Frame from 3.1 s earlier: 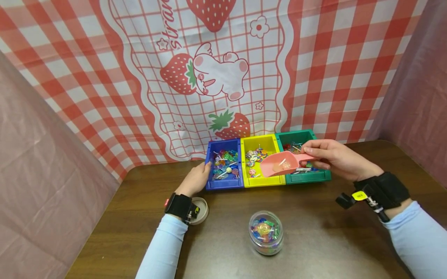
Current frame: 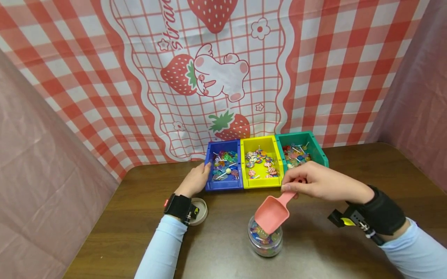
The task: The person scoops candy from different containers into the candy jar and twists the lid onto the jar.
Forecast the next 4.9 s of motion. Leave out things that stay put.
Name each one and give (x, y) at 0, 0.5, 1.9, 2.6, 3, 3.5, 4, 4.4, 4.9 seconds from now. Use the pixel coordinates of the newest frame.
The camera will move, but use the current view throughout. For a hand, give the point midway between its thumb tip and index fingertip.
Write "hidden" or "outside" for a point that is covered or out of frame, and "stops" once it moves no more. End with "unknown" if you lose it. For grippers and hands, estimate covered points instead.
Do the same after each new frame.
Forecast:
pink plastic scoop: (275, 212) (279, 210) (302, 163) (316, 156) (309, 165) (312, 171) (311, 168) stops
right hand: (287, 192) (291, 191) (329, 157) (340, 150) (329, 160) (319, 180) (318, 184) (319, 188) (319, 188)

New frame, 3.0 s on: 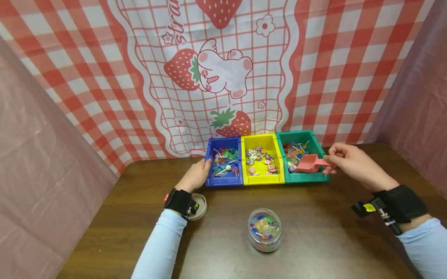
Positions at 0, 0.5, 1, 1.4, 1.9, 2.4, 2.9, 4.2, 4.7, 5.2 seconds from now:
left hand: (215, 162) (215, 161) (216, 162) (215, 161) (216, 162) (215, 162) (216, 173) (208, 196) (207, 198) (212, 197)
right hand: (330, 159) (319, 178) (318, 182) (319, 186) (319, 186) (317, 188) (295, 202) (264, 224) stops

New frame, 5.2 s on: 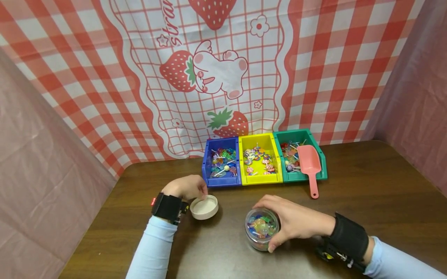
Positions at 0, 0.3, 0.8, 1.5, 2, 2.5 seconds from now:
cream round jar lid: (204, 207) (218, 210) (235, 202) (259, 194) (263, 203) hidden
left hand: (210, 197) (221, 196) (238, 191) (255, 194) (261, 211) unknown
right hand: (263, 225) (263, 225) (264, 225) (264, 216) (268, 215) unknown

